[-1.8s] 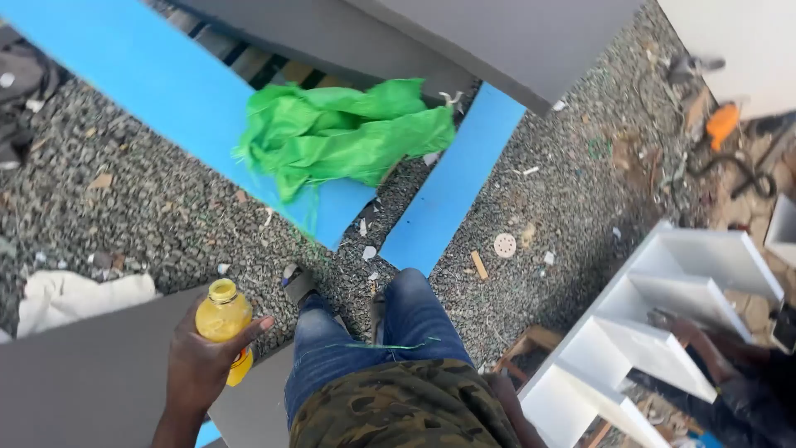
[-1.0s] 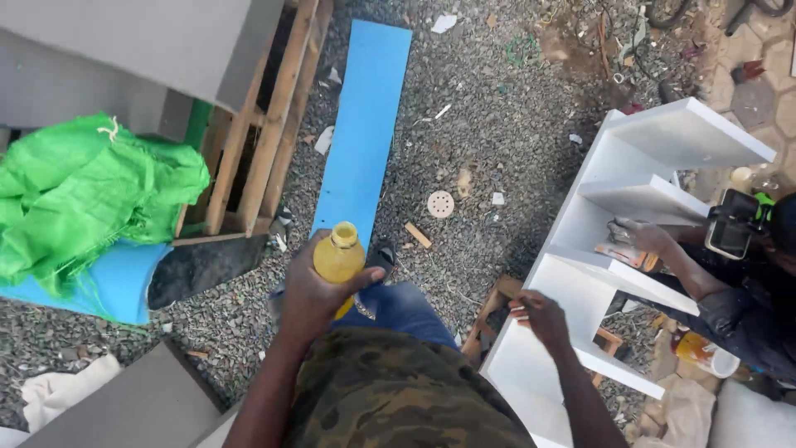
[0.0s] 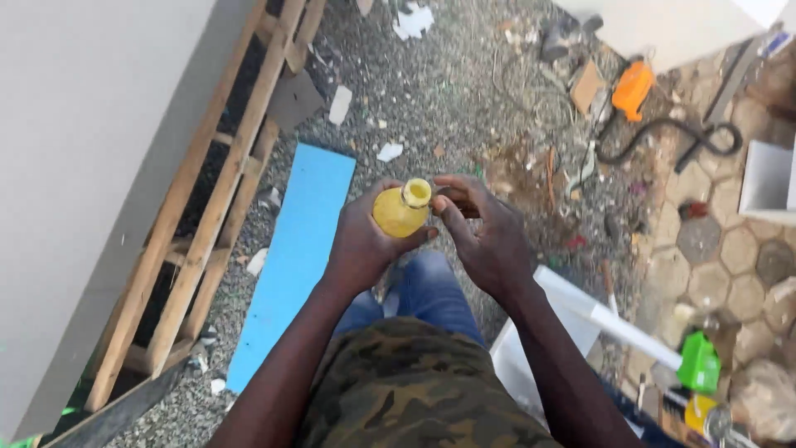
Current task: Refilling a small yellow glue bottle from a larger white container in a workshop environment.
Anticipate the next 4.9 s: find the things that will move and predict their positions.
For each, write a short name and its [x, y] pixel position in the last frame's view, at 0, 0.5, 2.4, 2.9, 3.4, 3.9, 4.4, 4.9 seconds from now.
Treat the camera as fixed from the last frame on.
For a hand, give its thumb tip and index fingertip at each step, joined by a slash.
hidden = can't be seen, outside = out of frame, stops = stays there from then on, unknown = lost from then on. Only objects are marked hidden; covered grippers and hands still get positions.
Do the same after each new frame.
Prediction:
small yellow glue bottle: [400, 212] outside hidden [525, 38] [489, 234] outside outside outside
large white glue jug: hidden hidden outside [422, 3] [394, 76] [294, 233] outside outside
white screw cap: hidden hidden outside outside [396, 56] [319, 179] outside outside
left hand: [437, 232]/[412, 192] outside unknown
right hand: [439, 198]/[433, 179] outside outside unknown

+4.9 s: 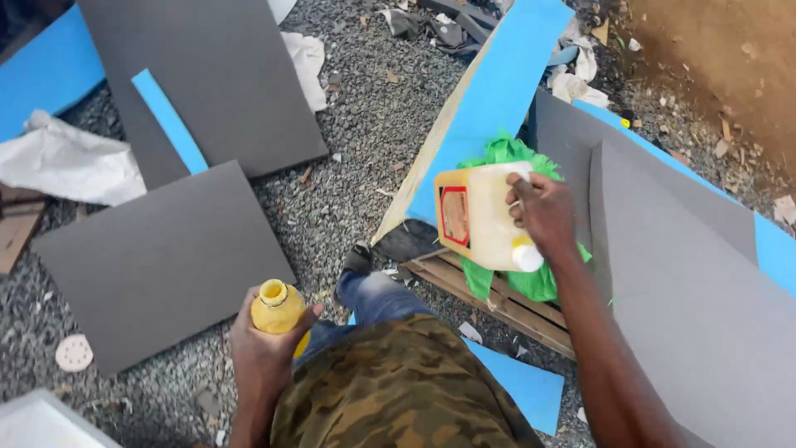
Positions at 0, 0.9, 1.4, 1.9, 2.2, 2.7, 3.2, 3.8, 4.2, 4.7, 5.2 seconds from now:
small yellow glue bottle: [279, 311] [491, 156] [487, 145] [482, 139] [482, 144] [481, 140] [484, 139] [490, 134] [486, 131] [490, 131] [473, 139]
large white glue jug: [483, 217] [466, 175] [459, 140] [460, 133] [467, 143] [474, 159] [489, 162] [496, 155] [494, 148] [496, 126] [480, 154]
white screw cap: [527, 258] [498, 187] [491, 184] [489, 196] [493, 191] [501, 181] [502, 193] [500, 199] [573, 94] [492, 106] [505, 86]
left hand: [320, 306]/[286, 305] [482, 174]/[495, 149] [484, 164]/[501, 142] [481, 157]/[492, 139] [484, 165]/[501, 141] [487, 164]/[503, 135] [493, 167]/[511, 139] [496, 160]/[513, 137] [494, 156]/[505, 135] [500, 147]/[497, 137] [489, 155]/[492, 141]
right hand: [513, 176]/[506, 186] [481, 204]/[499, 207] [466, 205]/[479, 240] [469, 227]/[485, 238] [473, 252]/[483, 256] [485, 197]/[499, 225] [477, 213]/[502, 225] [471, 220]/[501, 232] [545, 119]/[567, 107] [491, 117]/[498, 115] [475, 150]/[468, 173]

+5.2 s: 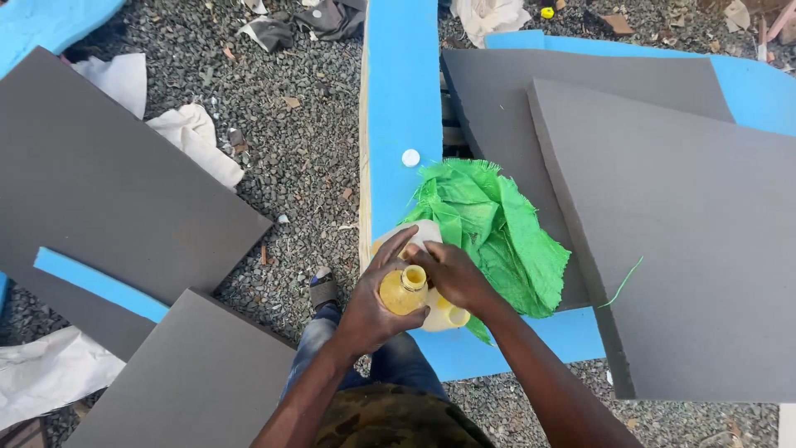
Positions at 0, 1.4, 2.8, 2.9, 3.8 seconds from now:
small yellow glue bottle: [404, 290] [469, 352] [461, 376] stops
large white glue jug: [420, 271] [578, 221] [624, 351] [626, 352] [644, 368]
left hand: [429, 306]/[425, 277] [504, 396]/[497, 344] [493, 425]/[489, 369] [497, 429]/[490, 369] [492, 423]/[487, 365]
right hand: [413, 251]/[418, 269] [629, 205]/[683, 272] [726, 390]/[758, 404] [741, 401]/[757, 401] [795, 430]/[795, 428]

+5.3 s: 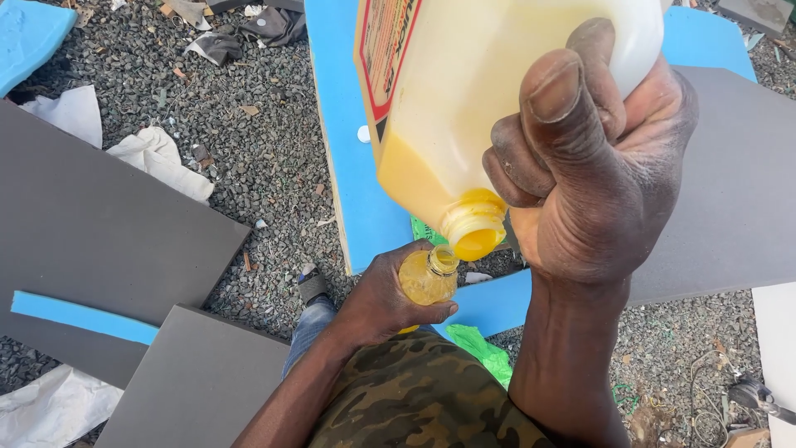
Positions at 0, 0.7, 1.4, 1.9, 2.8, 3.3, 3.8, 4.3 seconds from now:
large white glue jug: [479, 100] [477, 96] [480, 93] [488, 96] [501, 123] [503, 138] [508, 141] [514, 138]
right hand: [548, 70]/[603, 131] [550, 71]/[597, 128] [556, 74]/[605, 128] [567, 80]/[616, 129] [576, 107]/[628, 154] [585, 136]/[634, 173] [608, 146]/[640, 176] [614, 150]/[641, 172]

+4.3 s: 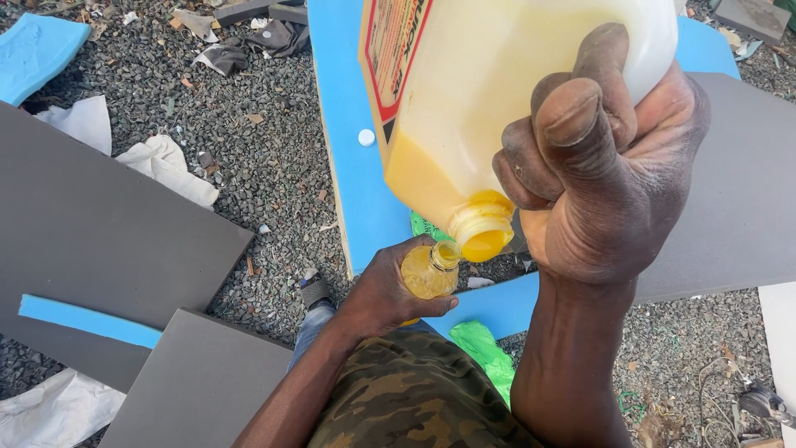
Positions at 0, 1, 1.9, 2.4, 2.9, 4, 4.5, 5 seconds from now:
large white glue jug: [485, 102] [490, 87] [497, 81] [501, 83] [505, 85] [512, 93] [512, 91] [499, 93]
right hand: [566, 98]/[606, 136] [570, 79]/[611, 123] [580, 77]/[618, 121] [589, 75]/[630, 122] [597, 84]/[631, 128] [597, 96]/[635, 133] [589, 89]/[632, 129] [566, 85]/[612, 135]

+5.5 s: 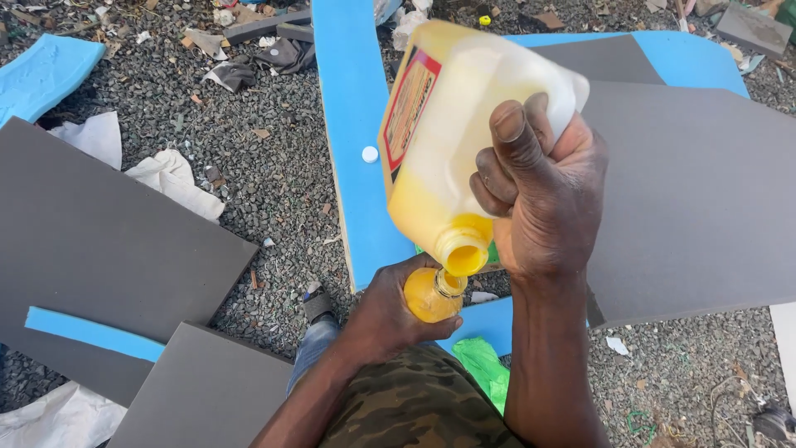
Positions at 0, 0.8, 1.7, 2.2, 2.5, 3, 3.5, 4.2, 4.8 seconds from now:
small yellow glue bottle: [433, 295] [399, 285] [268, 215] [330, 186] [336, 201] [345, 206] [342, 207] [346, 202] [350, 202]
large white glue jug: [466, 139] [453, 194] [402, 210] [383, 186] [380, 177] [379, 172] [378, 179] [392, 187] [392, 187]
white screw cap: [369, 154] [369, 154] [369, 154] [369, 154] [369, 154] [366, 158] [422, 136] [442, 210] [445, 221]
left hand: [462, 325]/[451, 284] [429, 300]/[411, 284] [305, 225]/[279, 209] [348, 206]/[353, 180] [352, 220]/[355, 193] [360, 220]/[358, 194] [355, 222]/[360, 193] [364, 218]/[361, 195] [369, 218]/[365, 193]
right hand: [499, 111]/[550, 165] [470, 138]/[499, 182] [400, 205]/[410, 214] [367, 204]/[361, 208] [382, 207]/[381, 185] [374, 171]/[356, 156] [422, 149]/[421, 131] [441, 227]/[441, 207] [430, 220]/[458, 224]

